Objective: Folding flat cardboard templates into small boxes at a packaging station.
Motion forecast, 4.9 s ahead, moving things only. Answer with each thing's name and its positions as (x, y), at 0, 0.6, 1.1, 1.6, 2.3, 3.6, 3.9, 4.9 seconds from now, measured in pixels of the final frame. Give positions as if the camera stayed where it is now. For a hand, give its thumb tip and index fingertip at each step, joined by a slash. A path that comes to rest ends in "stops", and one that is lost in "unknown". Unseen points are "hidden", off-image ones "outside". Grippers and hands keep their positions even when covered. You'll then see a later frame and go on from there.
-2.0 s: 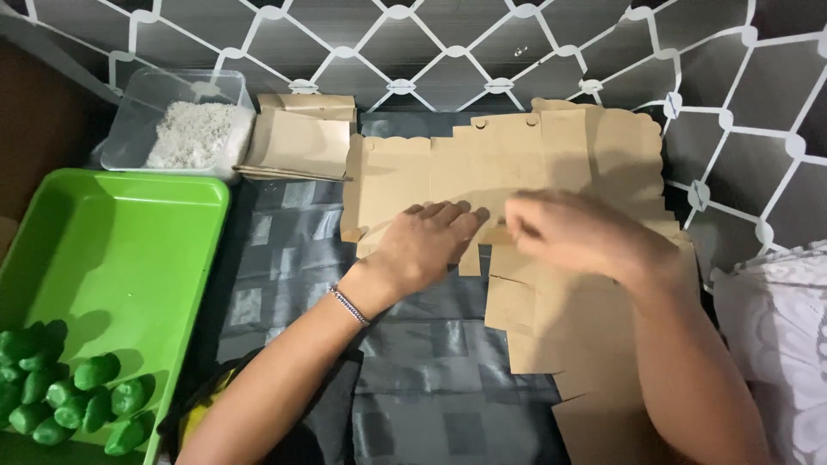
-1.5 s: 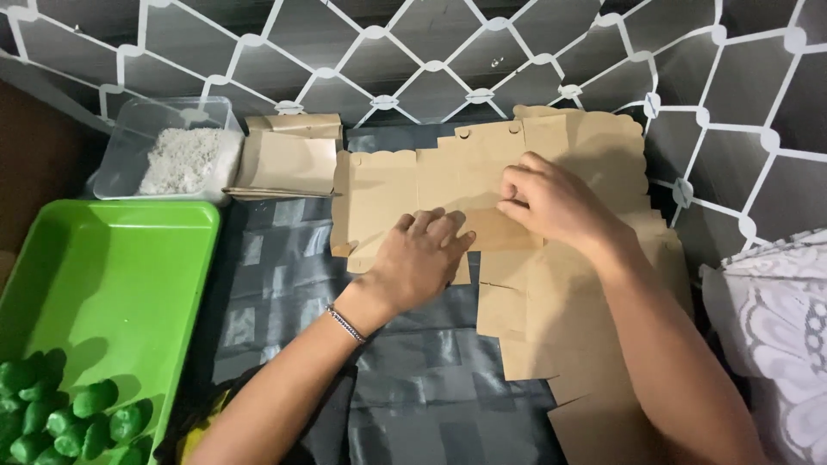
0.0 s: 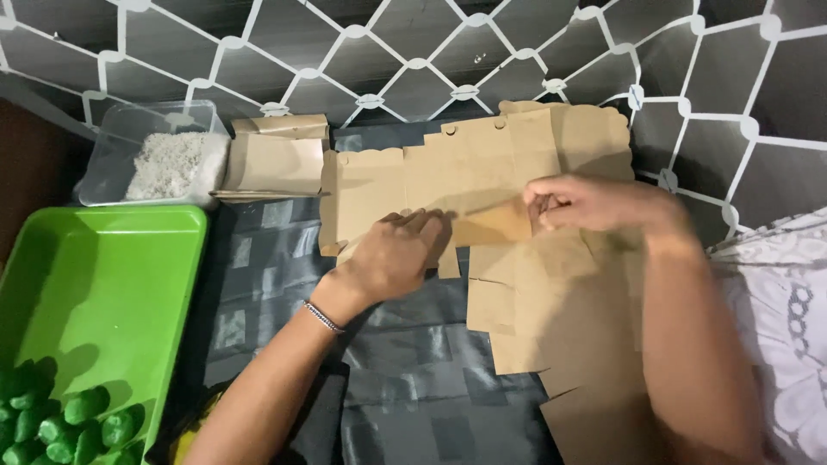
left hand: (431, 251)/(439, 229) (470, 263)/(459, 217) (490, 289)/(490, 224) (480, 247)/(479, 243) (490, 274)/(496, 251) (559, 234)/(563, 229) (540, 233)/(536, 194) (522, 234)/(531, 201)
right hand: (545, 225)/(539, 229) (536, 234)/(567, 220) (548, 217)/(564, 208) (573, 247)/(538, 224) (572, 236)/(556, 227) (588, 273)/(603, 271) (564, 230)/(574, 197) (579, 246)/(574, 197)

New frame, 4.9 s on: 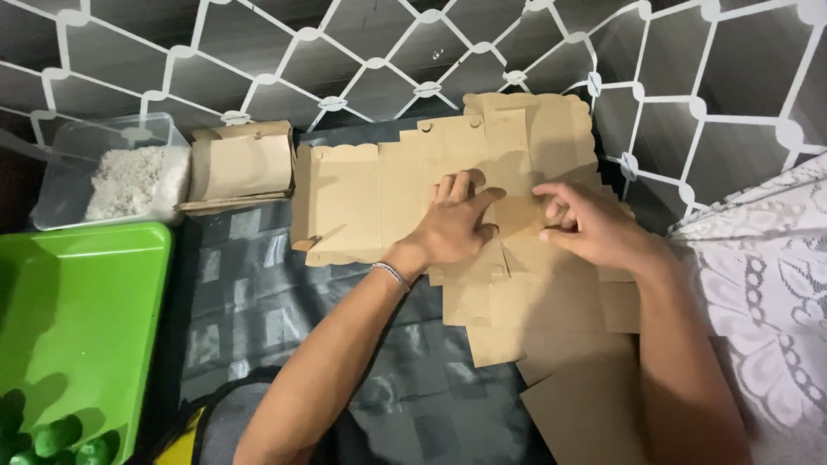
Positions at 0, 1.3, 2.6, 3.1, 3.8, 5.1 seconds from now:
brown cardboard box template: (419, 200) (426, 198) outside (466, 69) (530, 87) (471, 187)
left hand: (493, 228)/(499, 195) (462, 169)/(460, 138) (235, 62)/(231, 84) (347, 105)/(340, 87) (398, 175)/(365, 152) (372, 257)/(360, 255)
right hand: (547, 236)/(540, 188) (519, 112)/(528, 91) (555, 69)/outside (584, 127)/(588, 96) (655, 38)/outside (401, 229)/(394, 224)

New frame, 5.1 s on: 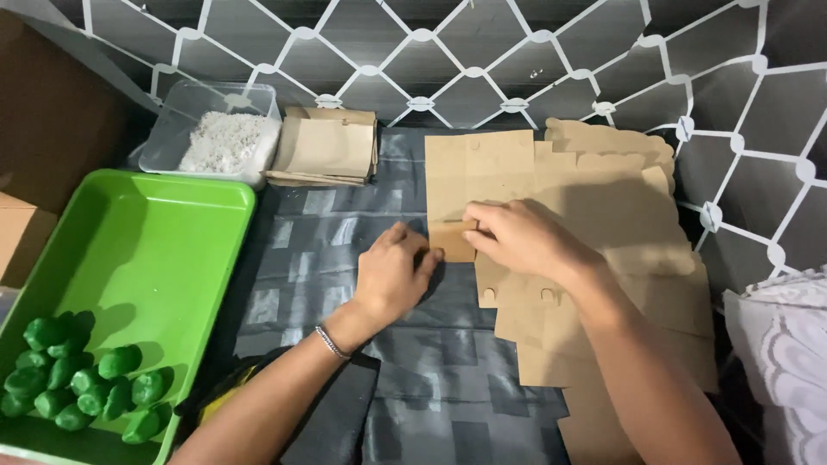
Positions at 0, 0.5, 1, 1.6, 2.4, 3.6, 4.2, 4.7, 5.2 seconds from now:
left hand: (435, 255)/(423, 251) (442, 253)/(437, 231) (437, 256)/(433, 233) (419, 236)/(421, 207) (445, 262)/(458, 247) (445, 272)/(468, 247) (476, 250)/(467, 231) (458, 239)/(445, 225) (485, 258)/(447, 207)
right hand: (473, 233)/(466, 227) (462, 254)/(472, 242) (485, 260)/(487, 235) (482, 253)/(465, 219) (507, 301)/(475, 238) (493, 249)/(517, 244) (533, 253)/(534, 240) (545, 240)/(532, 224) (556, 274)/(552, 242)

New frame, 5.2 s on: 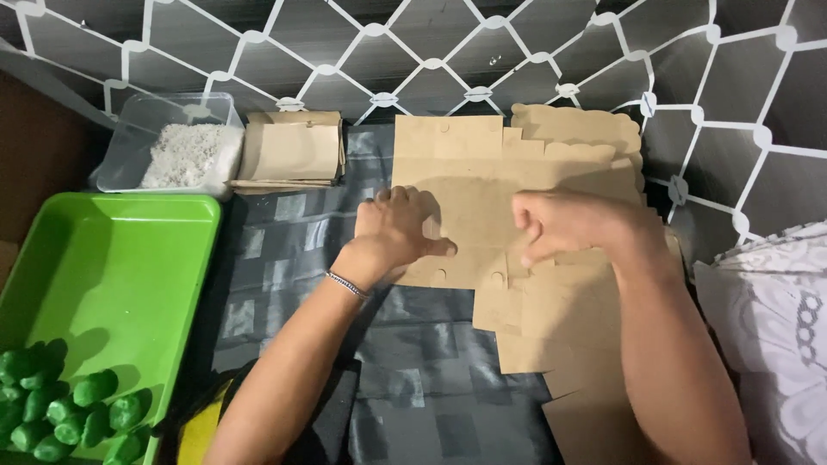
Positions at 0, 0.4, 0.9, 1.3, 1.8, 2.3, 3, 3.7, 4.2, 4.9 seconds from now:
brown cardboard box template: (513, 196) (512, 198) (511, 190) (504, 194) (503, 194) (504, 194) (504, 192) (487, 184) stops
left hand: (457, 252)/(417, 204) (512, 278)/(502, 230) (516, 248)/(513, 238) (512, 234)/(504, 222) (493, 251)/(503, 236) (503, 244)/(502, 235) (491, 242)/(478, 206) (492, 243)/(484, 201) (488, 238)/(514, 225) (492, 243)/(521, 227)
right hand: (528, 262)/(523, 230) (536, 230)/(550, 232) (523, 230)/(544, 224) (538, 259)/(535, 226) (536, 238)/(545, 222) (540, 235)/(535, 218) (547, 246)/(544, 217) (552, 267)/(551, 223) (545, 224)/(552, 204) (590, 228)/(604, 202)

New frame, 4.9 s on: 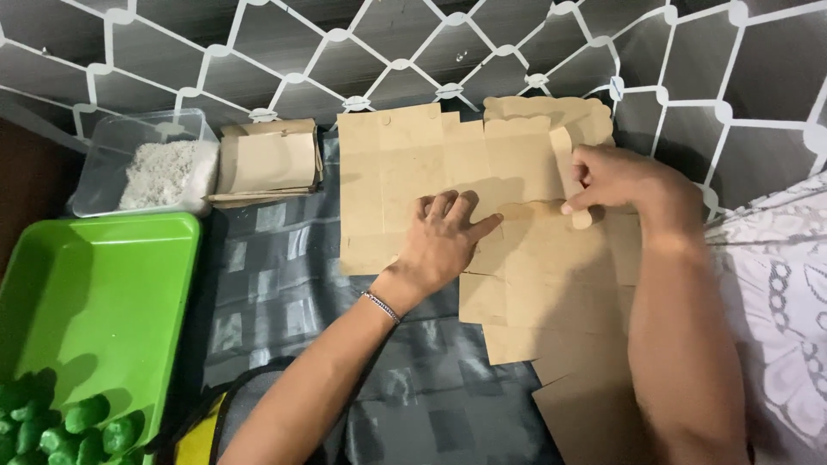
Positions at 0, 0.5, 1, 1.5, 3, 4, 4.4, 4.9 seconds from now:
left hand: (474, 237)/(501, 218) (502, 242)/(535, 212) (501, 233)/(516, 219) (497, 234)/(511, 219) (495, 239)/(528, 222) (497, 237)/(525, 222) (481, 215)/(504, 191) (347, 198)/(356, 170)
right hand: (568, 214)/(580, 188) (582, 202)/(571, 195) (585, 209)/(572, 215) (581, 223)/(574, 200) (577, 210)/(589, 214) (581, 182)/(596, 189) (583, 209)/(589, 180) (402, 272)/(406, 239)

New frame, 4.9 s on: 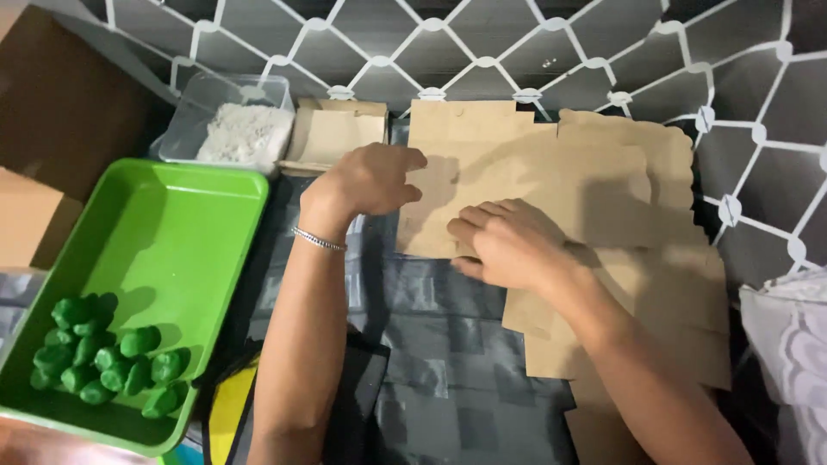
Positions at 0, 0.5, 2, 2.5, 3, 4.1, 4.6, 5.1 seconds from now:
brown cardboard box template: (522, 183) (523, 172) (533, 171) stops
left hand: (414, 187)/(426, 162) (412, 224)/(432, 174) (472, 184)/(480, 188) (466, 188)/(477, 189) (458, 188)/(473, 184) (456, 190)/(469, 178) (457, 187)/(472, 181) (458, 199)/(471, 190)
right hand: (454, 269)/(462, 237) (512, 181)/(505, 165) (484, 196)/(483, 215) (478, 201)/(485, 219) (478, 204)/(485, 228) (479, 210)/(487, 238) (485, 210)/(490, 237) (466, 205)/(478, 209)

